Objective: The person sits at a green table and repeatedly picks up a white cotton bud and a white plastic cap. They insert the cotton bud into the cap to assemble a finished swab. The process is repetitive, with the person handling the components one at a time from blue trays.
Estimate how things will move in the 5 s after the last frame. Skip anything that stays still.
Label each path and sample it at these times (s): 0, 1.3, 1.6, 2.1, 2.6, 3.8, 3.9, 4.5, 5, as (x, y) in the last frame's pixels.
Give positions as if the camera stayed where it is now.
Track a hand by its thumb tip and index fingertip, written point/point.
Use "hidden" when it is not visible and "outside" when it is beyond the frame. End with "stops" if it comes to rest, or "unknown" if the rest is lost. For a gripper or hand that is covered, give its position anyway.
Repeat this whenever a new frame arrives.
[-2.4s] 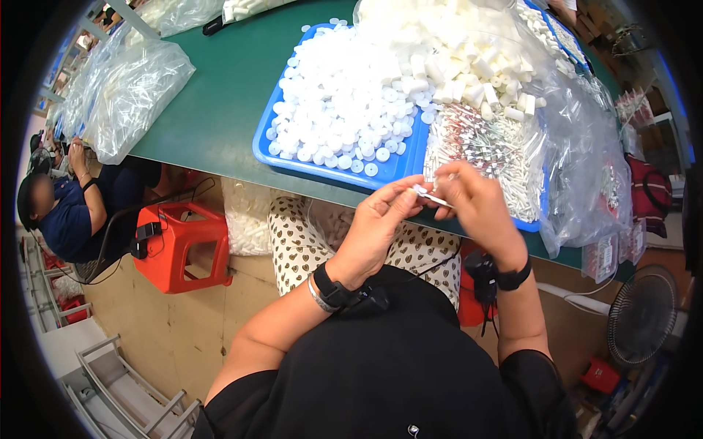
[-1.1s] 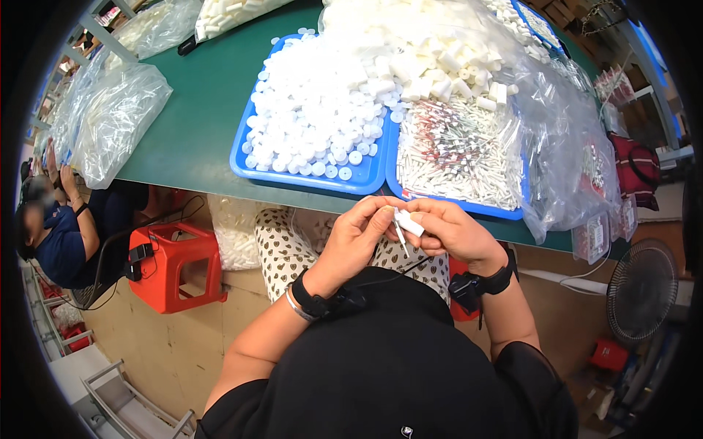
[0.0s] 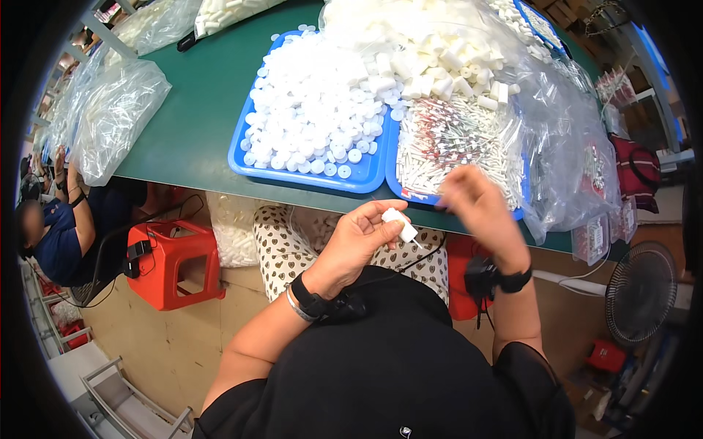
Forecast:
white cylindrical plastic sleeve: (400, 225) (374, 210) (375, 215) (378, 218) (381, 223) (375, 213) (377, 213) (372, 222) (384, 224)
left hand: (398, 219)/(403, 206) (377, 202)/(383, 199) (389, 218)/(389, 205) (390, 216)/(405, 196) (372, 206)/(394, 197) (350, 194)/(388, 187) (351, 194)/(387, 189) (351, 192)/(393, 195) (360, 209)/(392, 191)
right hand: (451, 186)/(455, 181) (406, 228)/(405, 209) (404, 226)/(402, 210) (387, 232)/(385, 216) (381, 229)/(384, 213) (371, 221)/(375, 205) (372, 219)/(371, 208) (384, 212)/(363, 229) (393, 206)/(375, 233)

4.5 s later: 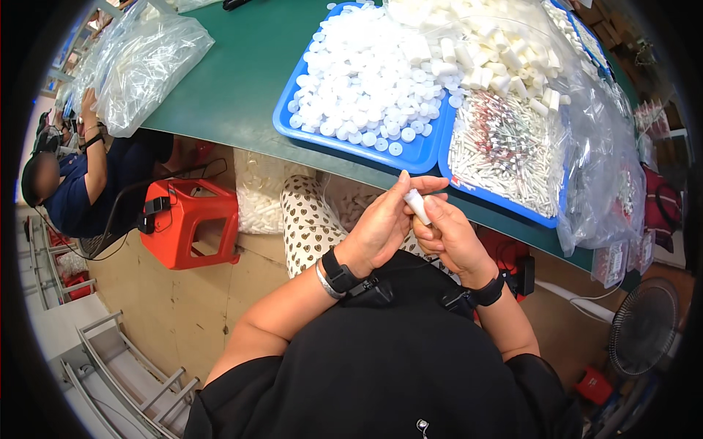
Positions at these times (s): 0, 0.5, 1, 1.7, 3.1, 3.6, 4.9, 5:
white cylindrical plastic sleeve: (417, 205) (431, 209) (421, 199) (412, 207) hidden hidden hidden hidden
thin white stick: hidden hidden hidden hidden (495, 189) (447, 209) stops
left hand: (401, 171)/(442, 181) (413, 189)/(443, 177) (404, 177)/(437, 177) (394, 173)/(432, 181) (415, 143)/(414, 129) (409, 172)/(433, 182) (418, 179)/(431, 177) (421, 181)/(432, 178)
right hand: (430, 197)/(406, 211) (442, 192)/(420, 216) (424, 204)/(415, 203) (411, 214)/(410, 207) (495, 193)/(493, 189) (457, 218)/(457, 219) stops

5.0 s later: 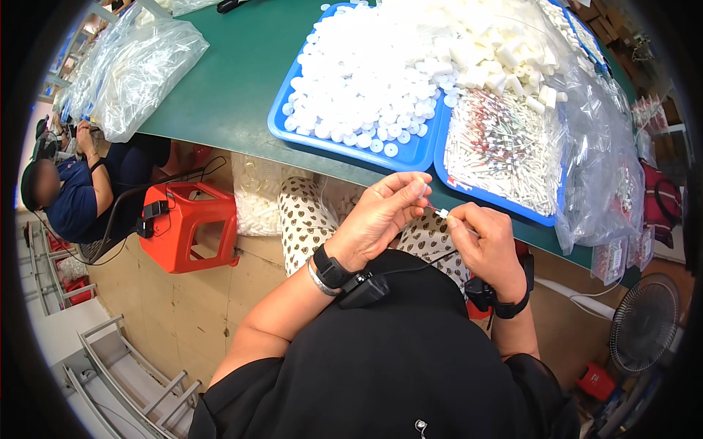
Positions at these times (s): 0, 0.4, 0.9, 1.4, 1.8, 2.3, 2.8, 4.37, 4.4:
small round white cap: (424, 190) (433, 200) (438, 198) (424, 190) (424, 190) (420, 168) (433, 178) (433, 191) (432, 189)
thin white stick: (443, 213) (442, 205) (442, 201) (440, 207) (445, 199) (440, 175) (443, 184) (449, 206) (447, 205)
small metal spring: hidden hidden hidden hidden (486, 169) (463, 178) (445, 185) hidden hidden
left hand: (416, 182)/(427, 179) (426, 196)/(438, 192) (432, 194)/(443, 196) (412, 180)/(426, 183) (417, 183)/(427, 181) (411, 164)/(421, 160) (426, 178)/(434, 169) (422, 183)/(436, 181) (421, 180)/(434, 178)
right hand: (452, 219)/(457, 223) (448, 212)/(452, 211) (443, 209)/(445, 205) (486, 176)/(483, 169) (480, 172)/(484, 164) (465, 177)/(468, 170) (453, 188)/(452, 184) (458, 184)/(457, 186) (477, 165)/(475, 165)

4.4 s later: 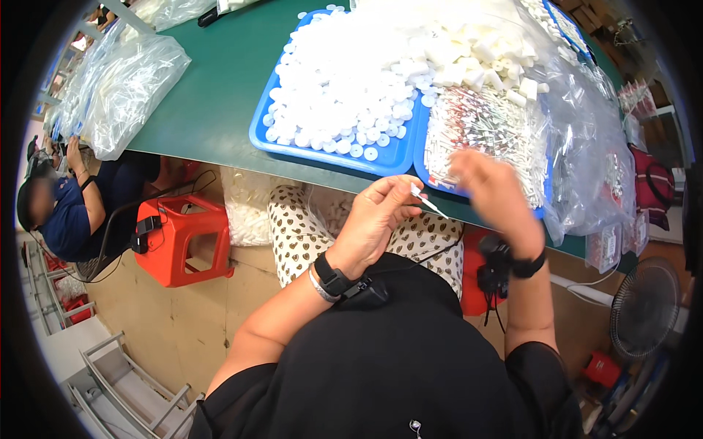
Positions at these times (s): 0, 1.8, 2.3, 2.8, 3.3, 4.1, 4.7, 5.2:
thin white stick: (432, 205) (432, 219) (440, 230) (437, 223) hidden hidden hidden hidden
white cylindrical plastic sleeve: hidden (431, 206) (425, 207) (415, 210) (403, 192) (417, 206) (406, 204) (406, 198)
left hand: (403, 182)/(417, 179) (410, 188)/(428, 193) (422, 201)/(427, 184) (420, 202)/(424, 198) (404, 182)/(414, 184) (407, 192)/(429, 172) (395, 183)/(419, 168) (386, 175)/(420, 167)
right hand: (460, 163)/(458, 163) (434, 210)/(430, 197) (438, 206)/(437, 205) (512, 117)/(521, 108) (434, 212)/(435, 192) (412, 217)/(416, 198) (402, 208)/(407, 197) (400, 205)/(407, 192)

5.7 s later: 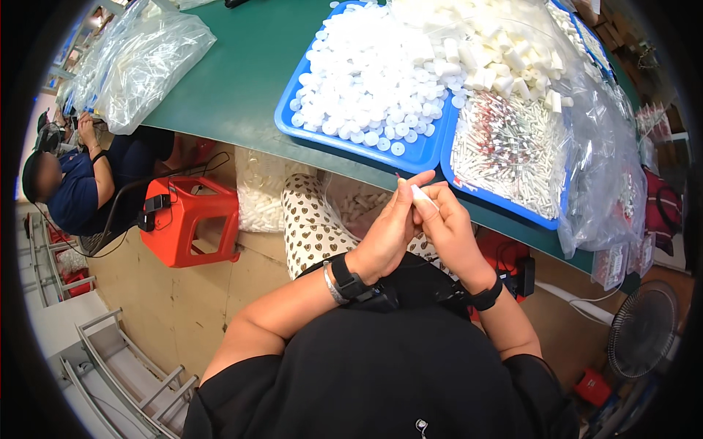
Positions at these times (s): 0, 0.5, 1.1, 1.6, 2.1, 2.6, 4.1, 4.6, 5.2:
white cylindrical plastic sleeve: (423, 199) (420, 210) (402, 219) hidden hidden hidden hidden hidden hidden
small round white cap: hidden hidden hidden hidden hidden (425, 141) (448, 185) (435, 174) (424, 159)
thin white stick: hidden hidden hidden hidden hidden (495, 154) (452, 189) (450, 190) (443, 169)
left hand: (402, 177)/(432, 173) (399, 180)/(440, 180) (395, 183)/(415, 200) (382, 199)/(386, 200) (401, 140)/(400, 126) (425, 139)/(426, 134) (439, 182)/(456, 187) (423, 166)/(439, 171) (412, 152)/(428, 151)
right hand: (423, 199)/(415, 197) (429, 195)/(410, 214) (409, 212)/(397, 224) (512, 170)/(513, 163) (507, 173)/(509, 168) (497, 161)/(500, 153) (455, 194)/(451, 195) (476, 169)/(471, 163) (470, 187)/(472, 182)

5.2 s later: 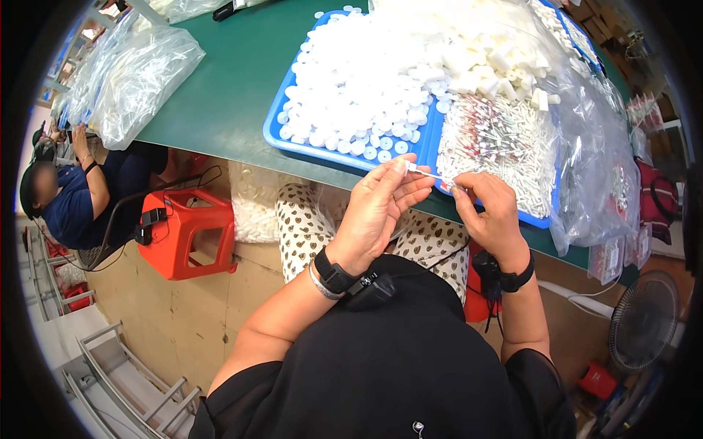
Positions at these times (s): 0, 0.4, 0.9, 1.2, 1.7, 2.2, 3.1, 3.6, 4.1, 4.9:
small round white cap: (410, 166) (426, 176) (410, 175) (406, 176) (427, 186) hidden hidden hidden hidden hidden
thin white stick: (429, 175) (437, 183) (429, 189) (421, 194) (439, 209) (450, 230) (443, 210) hidden hidden hidden
white cylindrical plastic sleeve: hidden hidden hidden hidden (443, 194) (437, 217) (423, 202) (417, 201) (418, 210) (411, 200)
left hand: (397, 160)/(415, 157) (418, 176)/(430, 163) (399, 170)/(417, 165) (397, 169)/(418, 169) (419, 181)/(437, 179) (429, 197)/(442, 199) (421, 191)/(431, 196) (422, 203)/(427, 191) (432, 212)/(448, 187) (393, 176)/(429, 176)
right hand: (458, 191)/(459, 185) (447, 185)/(440, 185) (501, 94)/(492, 82) (501, 96)/(500, 88) (450, 200)/(440, 191) (444, 213)/(438, 213) (526, 174)/(530, 161) (438, 218)/(444, 201) (421, 224)/(426, 209) (408, 212)/(416, 191)

